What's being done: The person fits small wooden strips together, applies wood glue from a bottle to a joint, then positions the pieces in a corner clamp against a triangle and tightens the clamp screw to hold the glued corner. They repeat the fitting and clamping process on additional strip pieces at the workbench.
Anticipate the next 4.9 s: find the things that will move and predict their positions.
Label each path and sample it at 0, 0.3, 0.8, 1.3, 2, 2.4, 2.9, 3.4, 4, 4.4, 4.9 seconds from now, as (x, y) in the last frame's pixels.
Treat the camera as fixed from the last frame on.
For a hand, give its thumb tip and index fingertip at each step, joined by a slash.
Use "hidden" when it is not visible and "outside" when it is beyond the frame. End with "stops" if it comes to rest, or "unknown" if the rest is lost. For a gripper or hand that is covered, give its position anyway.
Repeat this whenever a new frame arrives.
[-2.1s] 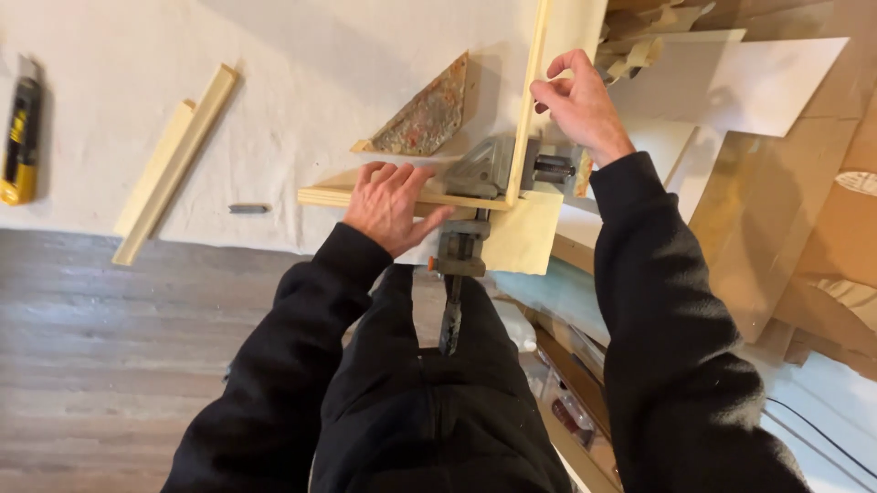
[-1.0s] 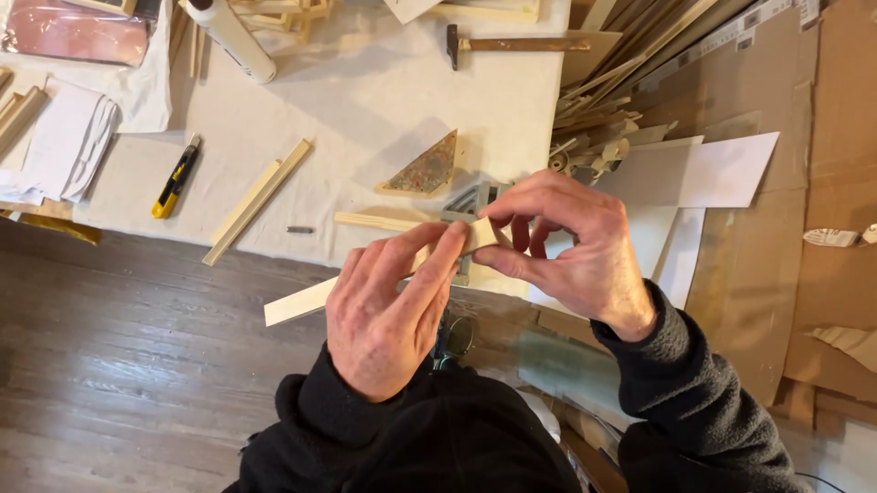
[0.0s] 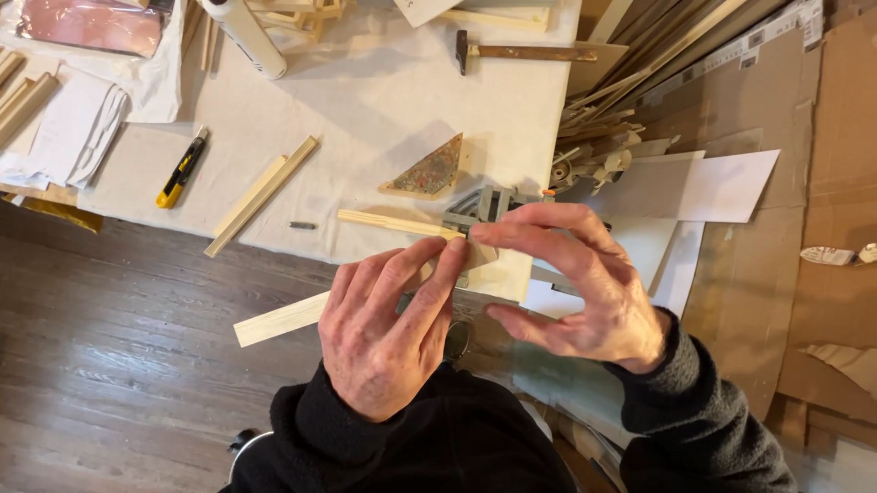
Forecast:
L-shaped joined wooden strips: (477, 253) (474, 251) (279, 240) (240, 201) (256, 162) (249, 138) stops
long wooden strip: (262, 196) (262, 196) (262, 196) (262, 196) (262, 196) (262, 196) (283, 159) (193, 176) (176, 212) (164, 232) (181, 145)
short wooken strip: (249, 196) (249, 196) (249, 196) (249, 196) (249, 196) (249, 196) (249, 196) (249, 196) (249, 196) (291, 198) (280, 176)
left hand: (438, 294)/(458, 236) (431, 292)/(446, 238) (181, 291)/(155, 262) (197, 278)/(178, 271) (224, 246)/(211, 239) (234, 231)/(219, 217) (266, 198)/(259, 176) (206, 206)/(185, 190) (174, 232)/(149, 219) (174, 238)/(174, 226) (186, 192)/(171, 154)
right hand: (491, 303)/(507, 222) (486, 317)/(500, 249) (546, 291)/(548, 292) (472, 294)/(472, 286) (365, 284)/(363, 277) (357, 283)/(359, 268) (348, 266)/(345, 262) (244, 241)/(249, 222) (239, 255)/(238, 250) (280, 211)/(264, 200) (257, 175)/(261, 154)

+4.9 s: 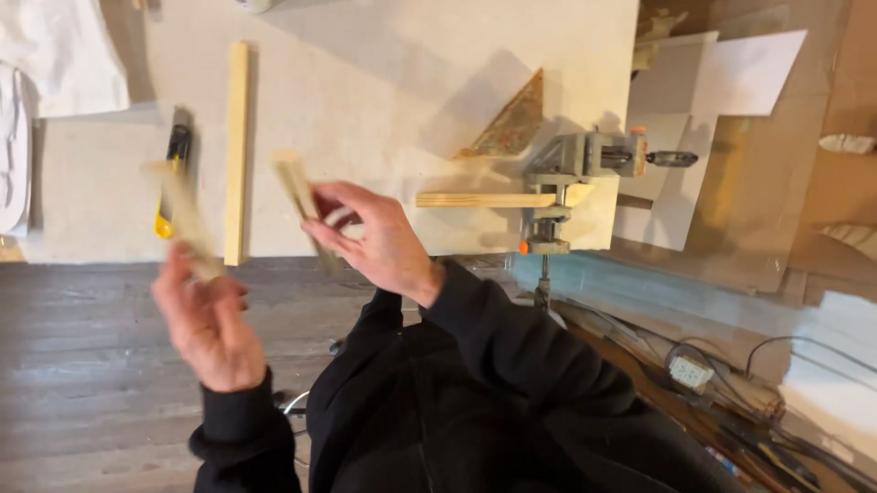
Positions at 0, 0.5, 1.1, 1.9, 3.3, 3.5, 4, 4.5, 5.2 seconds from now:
long wooden strip: (189, 226) (370, 187) (300, 194) (319, 145) stops
short wooken strip: (304, 205) (384, 195) (313, 148) stops
yellow and black utility knife: (173, 178) (173, 178) (173, 178) (556, 275) (583, 234) (587, 238) (588, 234) stops
left hand: (223, 282)/(182, 243) (362, 247)/(341, 198) (269, 189)/(221, 164) (560, 248)/(558, 218) (523, 213)/(531, 181) stops
right hand: (305, 230)/(296, 200) (367, 228)/(364, 212) (419, 255)/(417, 264) (582, 236)/(583, 206) (569, 204)/(569, 187) stops

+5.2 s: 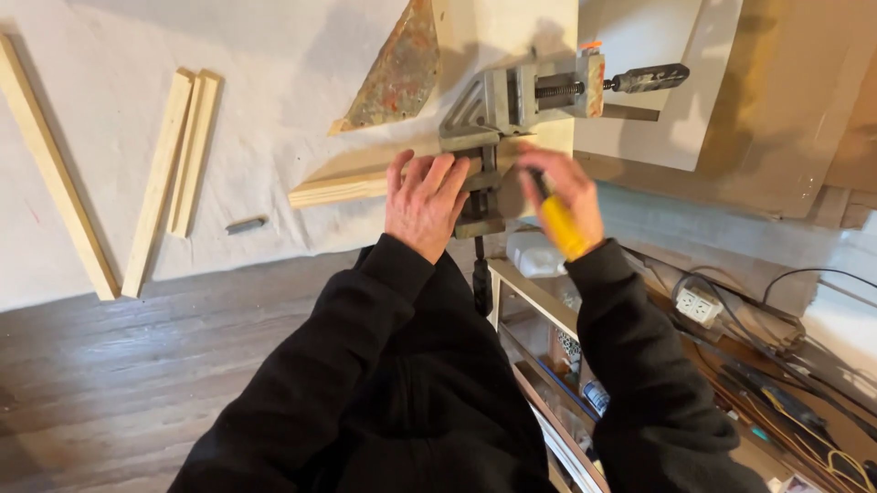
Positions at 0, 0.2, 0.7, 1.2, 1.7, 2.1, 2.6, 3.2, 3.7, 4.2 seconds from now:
long wooden strip: (158, 182) (158, 182) (158, 182) (158, 182) (158, 182) (158, 182) (158, 182) (158, 182) (145, 265) (1, 462)
short wooken strip: (195, 153) (195, 153) (195, 153) (195, 153) (195, 153) (195, 153) (195, 153) (195, 153) (171, 202) (71, 412)
yellow and black utility knife: (552, 211) (557, 196) (540, 219) (537, 241) (542, 257) (508, 359) outside outside stops
left hand: (461, 202)/(464, 165) (462, 202)/(464, 164) (459, 201)/(463, 163) (459, 201)/(462, 166) (455, 208)/(459, 169) (473, 296)/(462, 254) (262, 393)/(285, 393) (224, 316)/(169, 306) (203, 214)/(165, 184) (165, 376)/(74, 380)
right hand: (520, 189)/(517, 170) (521, 190)/(517, 169) (512, 188)/(513, 169) (515, 193)/(512, 178) (521, 208)/(520, 190) (520, 269)/(516, 251) (243, 358)/(245, 364) (6, 420)/outside (272, 267)/(277, 240) (111, 354)/(127, 303)

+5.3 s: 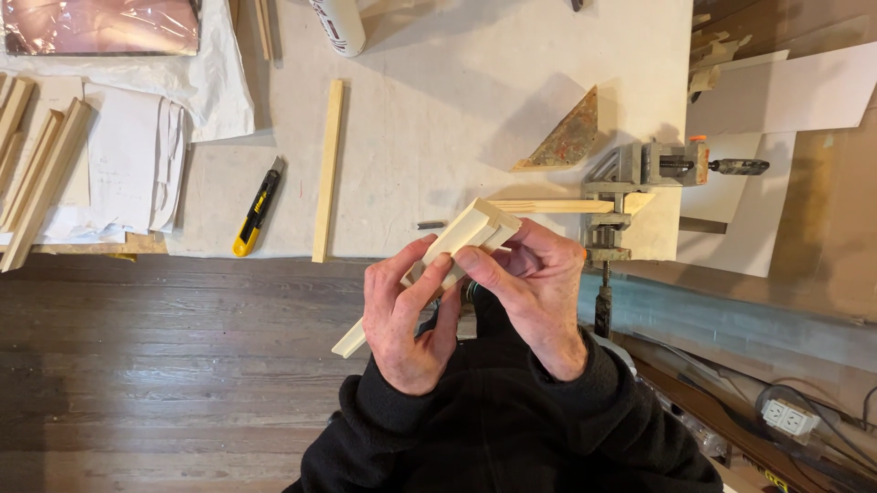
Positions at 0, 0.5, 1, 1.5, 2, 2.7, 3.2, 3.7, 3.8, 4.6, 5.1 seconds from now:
long wooden strip: (418, 270) (424, 271) (425, 275) (425, 276) (419, 277) (388, 280) (367, 368) (354, 380) (346, 384) (339, 412) (351, 407)
short wooken strip: (463, 260) (466, 262) (467, 268) (466, 272) (461, 274) (428, 288) (401, 338) (387, 350) (382, 356) (380, 386) (396, 384)
white glue bottle with brown nozzle: (340, 22) (340, 22) (340, 22) (340, 22) (340, 22) (340, 22) (340, 22) (421, 83) (449, 71) (488, 273) (509, 192)
left hand: (455, 281)/(442, 256) (457, 285)/(445, 259) (460, 286)/(446, 263) (461, 285)/(445, 266) (461, 286)/(444, 264) (461, 299)/(446, 257) (414, 341)/(392, 316) (412, 335)/(388, 313) (413, 332)/(390, 309) (429, 348)/(408, 323) (446, 349)/(425, 320)
right hand: (468, 252)/(472, 216) (471, 256)/(477, 220) (481, 243)/(492, 208) (480, 245)/(490, 213) (478, 244)/(487, 213) (478, 299)/(457, 239) (400, 59)/(339, 90) (450, 69)/(433, 66) (480, 64)/(480, 35) (572, 193)/(559, 148) (613, 92)/(569, 75)

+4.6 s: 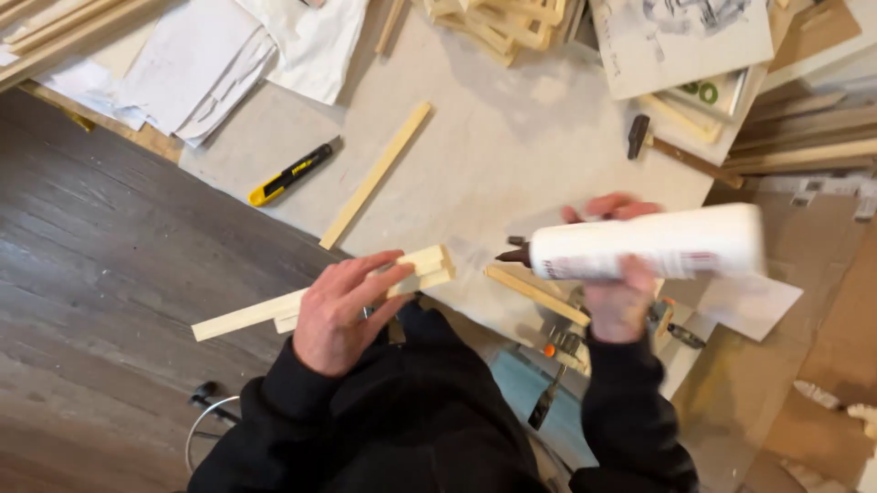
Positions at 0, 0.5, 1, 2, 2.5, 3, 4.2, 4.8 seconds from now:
long wooden strip: (322, 294) (338, 301) (362, 298) (363, 303) (359, 311) (302, 339) (386, 293) (392, 302)
short wooken strip: (370, 299) (384, 309) (402, 312) (402, 322) (398, 330) (352, 341) (419, 320) (422, 332)
white glue bottle with brown nozzle: (637, 245) (647, 208) (665, 222) (672, 223) (670, 172) (500, 75) (546, 98) (546, 98)
left hand: (403, 303)/(406, 269) (420, 314)/(426, 276) (438, 327)/(445, 286) (441, 339)/(452, 296) (431, 344)/(444, 303) (386, 344)/(384, 302) (441, 337)/(461, 299) (446, 353)/(468, 315)
right hand: (617, 259)/(622, 221) (712, 205)/(676, 173) (748, 240)/(708, 194) (765, 250)/(722, 188) (720, 191)/(729, 119) (483, 97)/(477, 85) (533, 333)/(515, 305) (549, 356)/(526, 328)

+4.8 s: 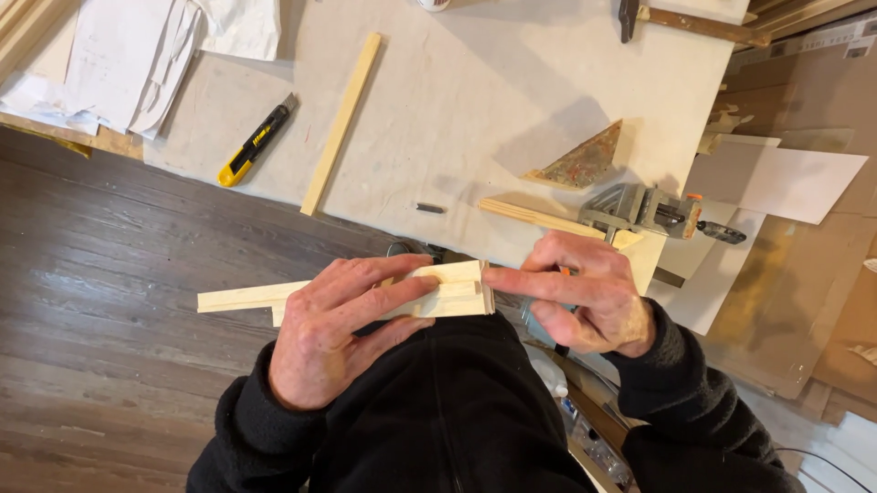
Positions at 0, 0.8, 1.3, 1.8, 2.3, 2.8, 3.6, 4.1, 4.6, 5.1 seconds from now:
long wooden strip: (340, 288) (344, 287) (346, 288) (347, 285) (345, 285) (347, 284) (332, 274) (357, 244) (451, 238) (649, 231)
short wooken strip: (384, 310) (384, 309) (386, 311) (386, 309) (386, 308) (386, 309) (379, 289) (402, 266) (493, 281) (654, 285)
left hand: (420, 324)/(426, 278) (421, 324)/(426, 277) (423, 323)/(428, 276) (423, 321)/(431, 273) (424, 321)/(430, 274) (421, 323)/(430, 274) (392, 300)/(398, 257) (428, 273)/(440, 238) (514, 308)/(555, 294) (674, 350)/(698, 338)
right hand: (537, 296)/(499, 273) (558, 320)/(515, 324) (550, 308)/(509, 285) (540, 326)/(498, 289) (564, 332)/(519, 284) (566, 342)/(520, 317) (449, 302)/(443, 281) (457, 323)/(453, 286) (660, 312)/(650, 328) (665, 276)/(645, 223)

